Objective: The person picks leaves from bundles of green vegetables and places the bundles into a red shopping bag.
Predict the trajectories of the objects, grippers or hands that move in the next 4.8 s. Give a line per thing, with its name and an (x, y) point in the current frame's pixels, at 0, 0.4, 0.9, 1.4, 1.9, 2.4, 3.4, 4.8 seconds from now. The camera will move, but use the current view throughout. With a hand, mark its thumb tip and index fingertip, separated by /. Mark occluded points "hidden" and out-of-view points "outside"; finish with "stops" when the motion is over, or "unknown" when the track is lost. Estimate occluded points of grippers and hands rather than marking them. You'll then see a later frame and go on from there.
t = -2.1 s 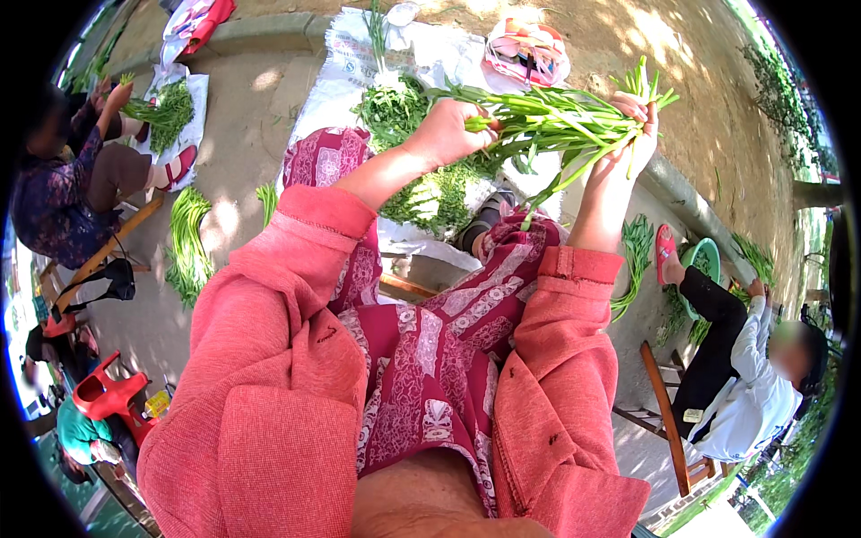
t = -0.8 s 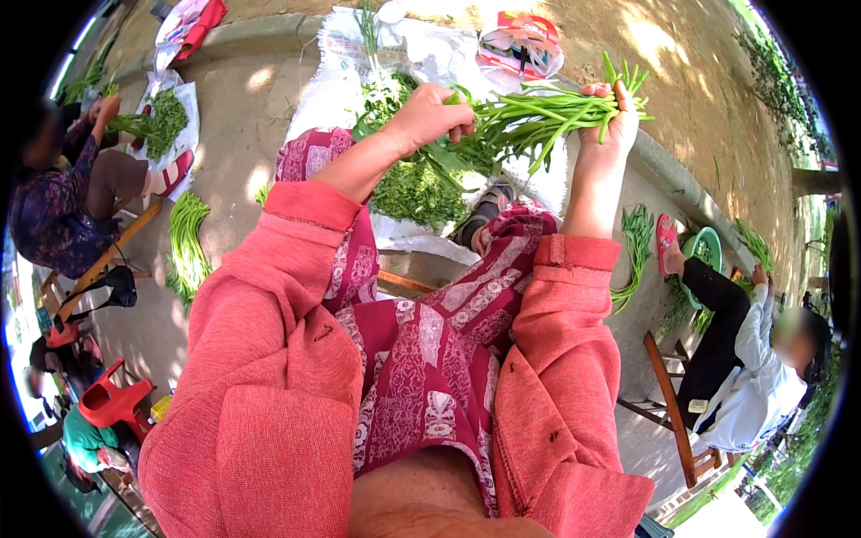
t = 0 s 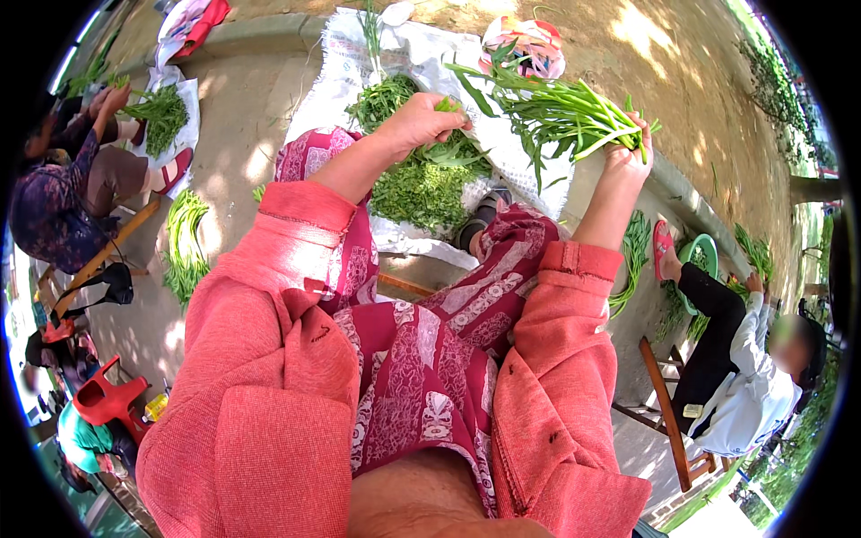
small bunch of leafy greens: (445, 128) (473, 122) (487, 118) (471, 142) (448, 165) (449, 158) (391, 89) (458, 136)
left hand: (468, 117)/(469, 125) (500, 131)/(504, 126) (510, 121)/(518, 109) (512, 134)/(509, 125) (497, 145)/(497, 141) (493, 141)/(490, 144) (404, 55)/(406, 58) (466, 143)/(460, 143)
right hand: (647, 123)/(642, 121) (645, 118)/(638, 116) (628, 105)/(619, 104) (624, 98)/(614, 99) (620, 89)/(612, 92) (615, 88)/(609, 90) (642, 117)/(632, 115) (644, 124)/(637, 120)

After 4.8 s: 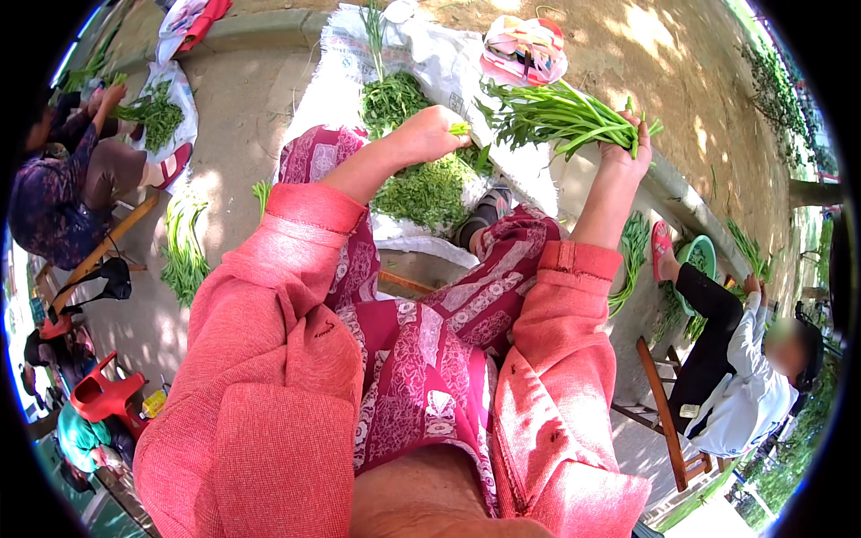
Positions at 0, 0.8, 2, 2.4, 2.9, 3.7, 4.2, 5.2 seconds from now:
large bundle of green stalks: (572, 116) (601, 172) (598, 167) (589, 142) (608, 181) (606, 171) (601, 171) (582, 157)
small bunch of leafy greens: (460, 134) (421, 106) (425, 85) (404, 71) (427, 99) (469, 143) (458, 130) (454, 154)
left hand: (468, 141)/(461, 141) (448, 89)/(447, 87) (441, 79)/(451, 65) (417, 72)/(424, 58) (437, 105)/(448, 92) (487, 161)/(499, 152) (474, 148)/(486, 142) (486, 171)/(496, 172)
right hand: (644, 125)/(638, 121) (702, 189)/(690, 173) (681, 171)/(665, 151) (613, 144)/(600, 125) (684, 204)/(672, 182) (668, 197)/(651, 171) (659, 192)/(642, 169) (624, 157)/(603, 141)

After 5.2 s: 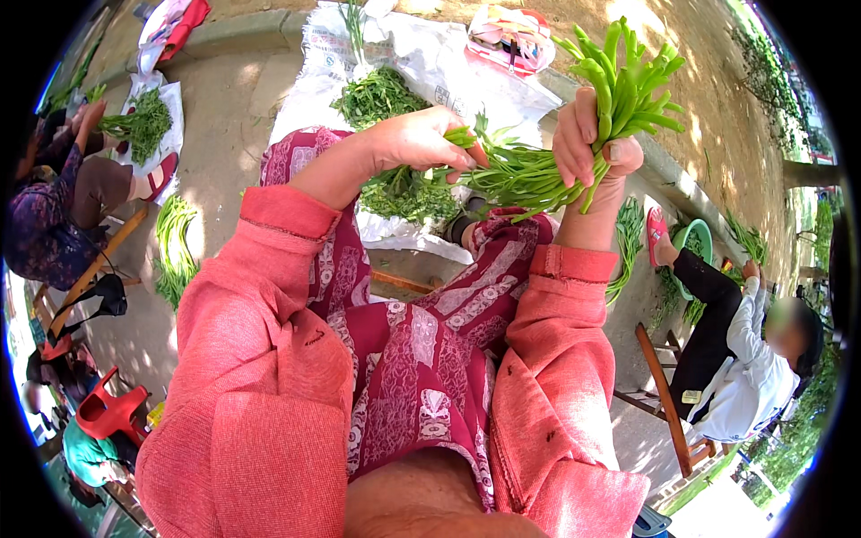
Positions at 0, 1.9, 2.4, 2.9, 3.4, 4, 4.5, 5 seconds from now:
large bundle of green stalks: (572, 151) (599, 168) (596, 161) (585, 154) (565, 126) (574, 130) (577, 128) (604, 161)
small bunch of leafy greens: (437, 152) (395, 95) (429, 129) (463, 149) (440, 157) (429, 172) (436, 163) (387, 98)
left hand: (471, 168)/(483, 168) (412, 63)/(420, 65) (463, 135)/(471, 121) (481, 164)/(481, 150) (474, 158)/(469, 153) (485, 155)/(486, 165) (485, 142)/(485, 150) (402, 49)/(413, 56)
right hand: (617, 150)/(593, 133) (677, 171)/(660, 152) (675, 164)/(658, 146) (649, 146)/(625, 128) (582, 105)/(566, 102) (593, 103)/(576, 97) (600, 100)/(580, 90) (689, 172)/(680, 156)

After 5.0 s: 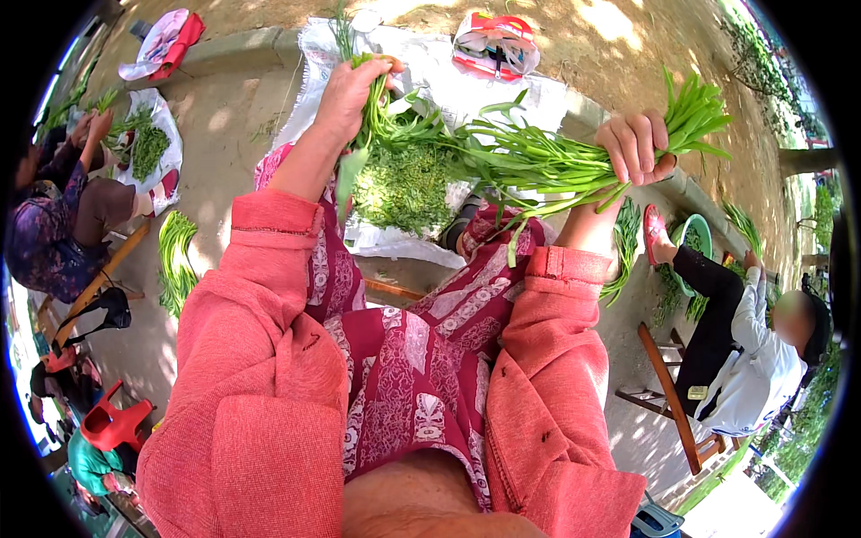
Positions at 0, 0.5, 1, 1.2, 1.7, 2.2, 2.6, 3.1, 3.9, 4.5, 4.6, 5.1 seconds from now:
large bundle of green stalks: (589, 159) (587, 167) (588, 161) (587, 135) (610, 169) (597, 187) (515, 192) (536, 188) (567, 166) stops
small bunch of leafy greens: (375, 110) (380, 113) (386, 102) (367, 91) (364, 102) (364, 107) (374, 105) (393, 105) (474, 109) (495, 130) (500, 139) (514, 155)
left hand: (387, 62)/(399, 69) (404, 67)/(407, 68) (394, 80)/(394, 72) (379, 59)/(383, 54) (374, 67)/(377, 64) (370, 74)/(376, 74) (372, 77)/(376, 80) (391, 76)/(394, 82) (498, 72)/(496, 85) (483, 148)/(482, 147) (462, 143)/(464, 141) (473, 40)/(463, 22)
right hand: (673, 162)/(663, 147) (681, 171)/(670, 156) (680, 163)/(670, 146) (658, 119)/(650, 111) (616, 166)/(619, 166) (588, 197)/(598, 195) (492, 199)/(498, 187) (510, 191)/(518, 179) (476, 96)/(462, 100) (514, 101)/(508, 101) (522, 107)/(517, 108) (524, 126)/(519, 127)

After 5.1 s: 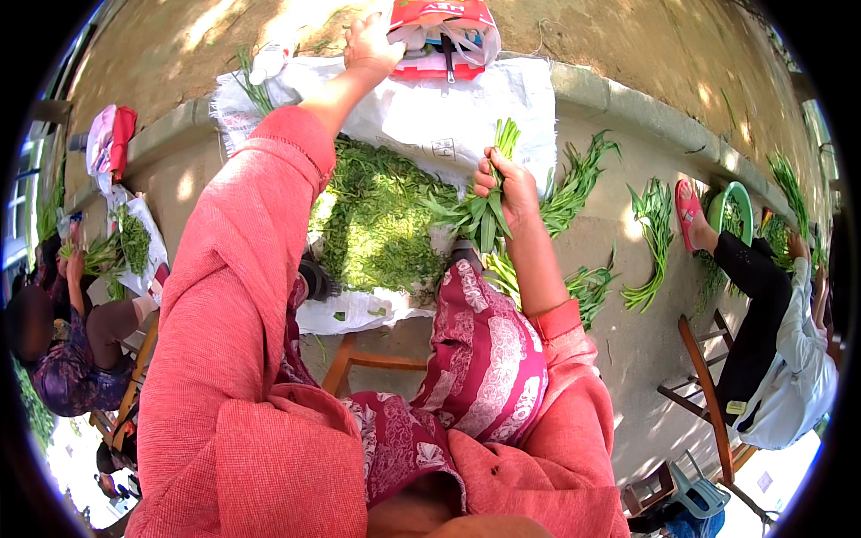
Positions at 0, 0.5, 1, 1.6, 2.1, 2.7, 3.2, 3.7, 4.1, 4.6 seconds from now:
small bunch of leafy greens: (487, 195) (489, 191) (499, 160) (485, 99) (456, 96) (413, 98) (408, 94) (400, 89) (400, 87) (389, 110)
red and white shopping bag: (443, 38) (463, 33) (416, 56) (428, 68) (422, 55) (435, 52) (432, 46) (416, 54) (411, 52) (411, 61)
left hand: (396, 39)/(374, 19) outside (351, 66)/(359, 70) (411, 87)/(406, 37) (406, 31)/(395, 29) (407, 41)/(397, 37) (403, 39)/(396, 37) (389, 34)/(393, 22) (386, 37)/(390, 29) (396, 59)/(405, 46)
right hand: (493, 148)/(486, 153) (499, 145)/(496, 146) (485, 117)/(490, 121) (465, 61)/(469, 72) (455, 43)/(455, 50) (438, 70)/(445, 66) (428, 38)/(424, 40) (427, 41)/(417, 46) (415, 45)/(428, 58) (425, 28)/(412, 26)

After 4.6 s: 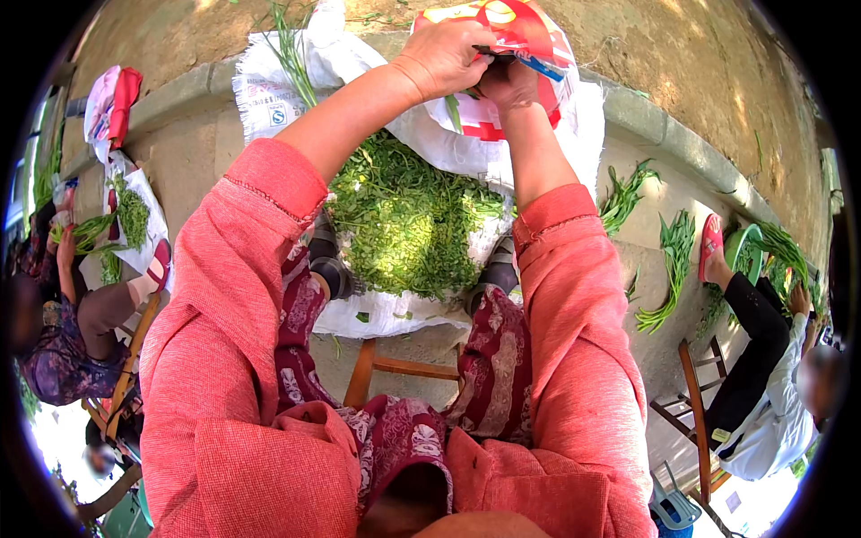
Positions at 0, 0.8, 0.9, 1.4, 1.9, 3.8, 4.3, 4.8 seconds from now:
large bundle of green stalks: (618, 202) (618, 202) (618, 202) (618, 202) (618, 202) (579, 227) stops
left hand: (488, 58)/(501, 45) (507, 58)/(505, 50) (504, 57)/(501, 49) (480, 46)/(486, 38) (450, 80)/(459, 73) (464, 128)/(473, 114) (476, 207)/(486, 200) (467, 209)/(474, 205)
right hand: (514, 27)/(496, 19) (479, 42)/(464, 41) (484, 36)/(468, 34) (502, 29)/(492, 24) (557, 112)/(550, 114) (544, 235)/(550, 213) (544, 229)/(549, 212) (546, 228)/(546, 216)

